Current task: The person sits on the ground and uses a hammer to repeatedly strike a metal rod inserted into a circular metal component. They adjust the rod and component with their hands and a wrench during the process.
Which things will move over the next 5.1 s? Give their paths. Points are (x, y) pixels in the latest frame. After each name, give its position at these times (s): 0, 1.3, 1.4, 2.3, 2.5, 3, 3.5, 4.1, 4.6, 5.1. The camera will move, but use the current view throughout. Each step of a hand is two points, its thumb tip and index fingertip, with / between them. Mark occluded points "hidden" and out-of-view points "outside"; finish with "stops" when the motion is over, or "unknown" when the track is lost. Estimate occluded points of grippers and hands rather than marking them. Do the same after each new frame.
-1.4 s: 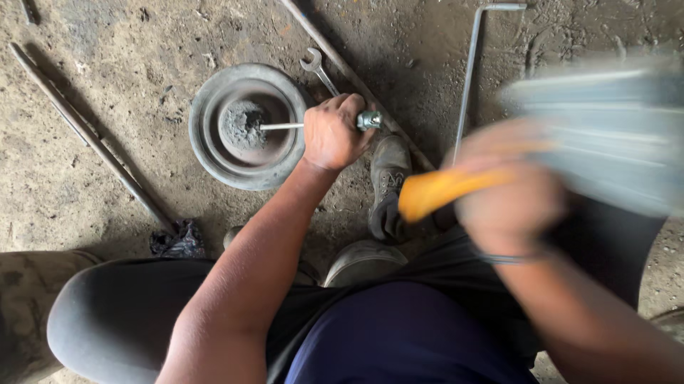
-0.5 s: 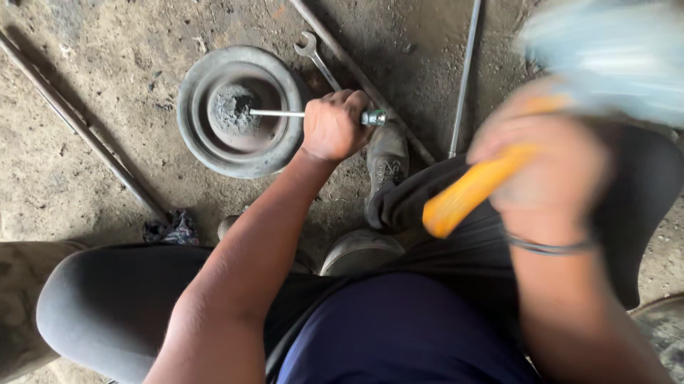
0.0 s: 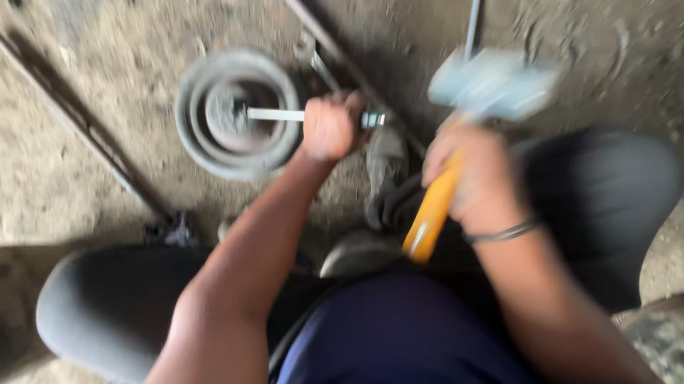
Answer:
hammer with orange handle: (457, 160) (589, 117) (589, 124) (453, 165) (616, 126) (540, 135) (454, 151) (400, 166) (439, 165) (565, 118)
left hand: (368, 127)/(359, 116) (368, 112)/(357, 108) (368, 111)/(357, 107) (372, 121)/(366, 114) (373, 118)/(364, 111) (370, 123)/(359, 117) (366, 123)/(358, 116) (371, 114)/(363, 109) (367, 117)/(362, 112) (359, 116)/(356, 109)
right hand: (448, 140)/(449, 135) (571, 95)/(563, 102) (583, 103)/(555, 119) (454, 140)/(454, 140) (605, 103)/(580, 122) (538, 110)/(536, 118) (442, 131)/(445, 136) (388, 161)/(388, 161) (450, 149)/(446, 155) (531, 104)/(527, 118)

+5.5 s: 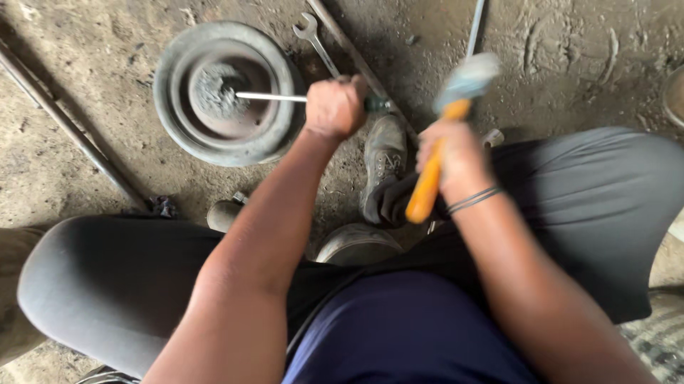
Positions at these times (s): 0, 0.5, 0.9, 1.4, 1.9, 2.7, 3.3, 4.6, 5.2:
hammer with orange handle: (444, 137) (416, 143) (438, 155) (552, 116) (512, 112) (433, 148) (431, 142) (390, 138) (384, 131)
long screwdriver with green handle: (314, 99) (315, 102) (316, 97) (311, 93) (306, 99) (304, 97) (303, 91) (296, 98) (291, 97)
left hand: (363, 98)/(357, 94) (355, 94)/(356, 92) (355, 90)/(356, 89) (353, 87)/(354, 88) (332, 91)/(332, 90) (331, 82)/(330, 86) (329, 77)/(330, 82) (326, 76)/(328, 86) (327, 76)/(325, 90)
right hand: (433, 129)/(439, 136) (402, 142)/(409, 143) (450, 133)/(442, 142) (510, 101)/(514, 105) (487, 105)/(494, 111) (435, 127)/(439, 129) (424, 129)/(426, 131) (382, 136)/(385, 137) (377, 137)/(382, 132)

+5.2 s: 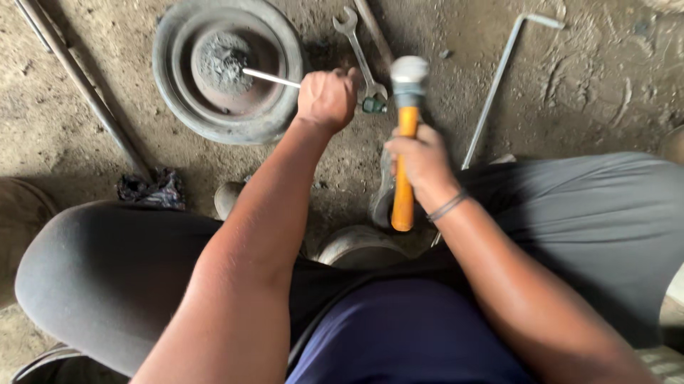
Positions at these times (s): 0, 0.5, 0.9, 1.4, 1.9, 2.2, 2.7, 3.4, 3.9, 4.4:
hammer with orange handle: (406, 141) (398, 145) (471, 147) (495, 130) (468, 126) (387, 140) (374, 127) (351, 148) stops
long screwdriver with green handle: (314, 89) (316, 85) (312, 84) (309, 81) (306, 81) (304, 74) (313, 81) (313, 93) (300, 96) (296, 96)
left hand: (355, 75)/(348, 89) (354, 75)/(349, 90) (352, 69)/(347, 82) (346, 81)/(344, 85) (340, 85)/(334, 96) (345, 85)/(341, 90) (315, 96)/(314, 69) (210, 90)/(166, 85) (210, 83)/(166, 76) (209, 78)/(166, 71)
right hand: (393, 145)/(399, 141) (385, 146)/(389, 147) (449, 129)/(450, 134) (466, 115)/(468, 119) (450, 117)/(454, 122) (382, 145)/(387, 141) (368, 128)/(374, 130) (315, 99)/(340, 111) (312, 109)/(331, 122) (306, 111)/(322, 129)

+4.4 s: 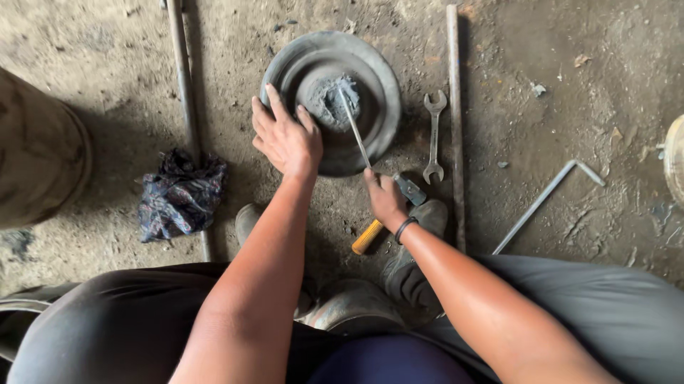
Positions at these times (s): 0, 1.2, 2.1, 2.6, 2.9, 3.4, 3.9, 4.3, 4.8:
hammer with orange handle: (381, 219) (381, 219) (381, 219) (381, 219) (381, 219) (374, 209) (368, 215) (389, 209) (557, 168)
long screwdriver with green handle: (362, 151) (379, 161) (398, 163) (399, 170) (397, 157) (411, 154) (407, 147) (404, 146) (396, 148)
small gray chunk of debris: hidden (242, 67) (203, 55) stops
left hand: (303, 108)/(268, 85) (235, 56)/(227, 63) (338, 147)/(304, 91) (351, 141)/(336, 106) (409, 173)/(412, 135) (473, 178)/(459, 153) (466, 180)/(451, 153) (458, 183)/(454, 150) (450, 174)/(447, 146)
right hand: (366, 170)/(369, 190) (382, 180)/(392, 191) (417, 182)/(405, 165) (412, 185)/(402, 171) (432, 155)/(422, 163) (371, 181)/(378, 177) (363, 174)/(371, 168) (377, 161)/(381, 164) (533, 103)/(528, 110)

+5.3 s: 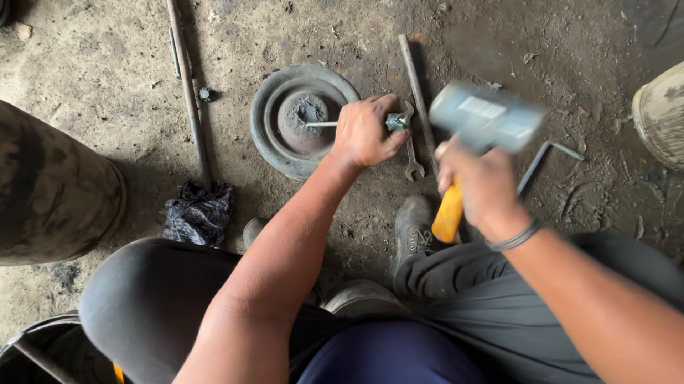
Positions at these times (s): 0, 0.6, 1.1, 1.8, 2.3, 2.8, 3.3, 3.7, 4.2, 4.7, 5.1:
hammer with orange handle: (465, 165) (448, 188) (447, 172) (515, 145) (495, 143) (515, 143) (503, 141) (464, 170) (460, 176) (456, 184) (450, 175)
long screwdriver with green handle: (357, 123) (347, 131) (345, 130) (351, 127) (346, 114) (352, 124) (349, 126) (348, 131) (346, 134) (346, 128) (342, 125)
left hand: (404, 133)/(396, 113) (377, 132)/(375, 124) (379, 132)/(375, 126) (388, 126)/(380, 119) (379, 110)/(371, 102) (385, 126)/(380, 117) (385, 132)/(377, 118) (383, 130)/(379, 119) (378, 133)/(375, 126) (378, 128)/(375, 120) (372, 127)/(370, 121)
right hand: (441, 148)/(447, 156) (428, 179)/(427, 168) (428, 171)/(429, 172) (486, 131)/(486, 138) (482, 122)/(481, 132) (495, 126)/(498, 135) (491, 117)/(493, 123) (447, 148)/(451, 157) (445, 153)/(449, 165) (441, 162)/(443, 169) (437, 164)/(439, 174)

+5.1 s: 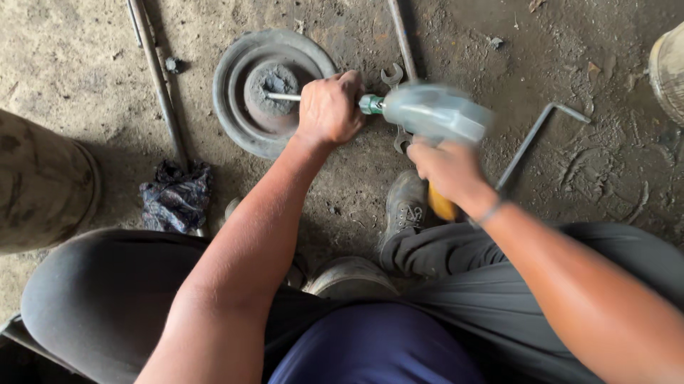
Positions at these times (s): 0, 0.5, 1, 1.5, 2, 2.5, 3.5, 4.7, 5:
hammer with orange handle: (440, 149) (429, 157) (411, 153) (411, 156) (403, 154) (375, 187) (348, 213) (339, 206) (329, 222)
long screwdriver with green handle: (324, 100) (317, 106) (310, 106) (307, 108) (307, 109) (283, 142) (278, 129) (272, 122) (272, 120)
left hand: (356, 100)/(354, 94) (353, 103)/(346, 97) (347, 112)/(342, 104) (340, 119)/(337, 107) (334, 121)/(329, 113) (286, 131)/(279, 115) (287, 127)/(288, 121) (277, 117)/(284, 113) (274, 119)/(282, 115)
right hand: (425, 138)/(428, 149) (421, 162)/(414, 141) (395, 161)/(398, 150) (396, 175)/(394, 153) (383, 172)/(391, 159) (353, 195)/(363, 182) (336, 228)/(340, 209) (320, 214)/(326, 201) (310, 221)/(318, 220)

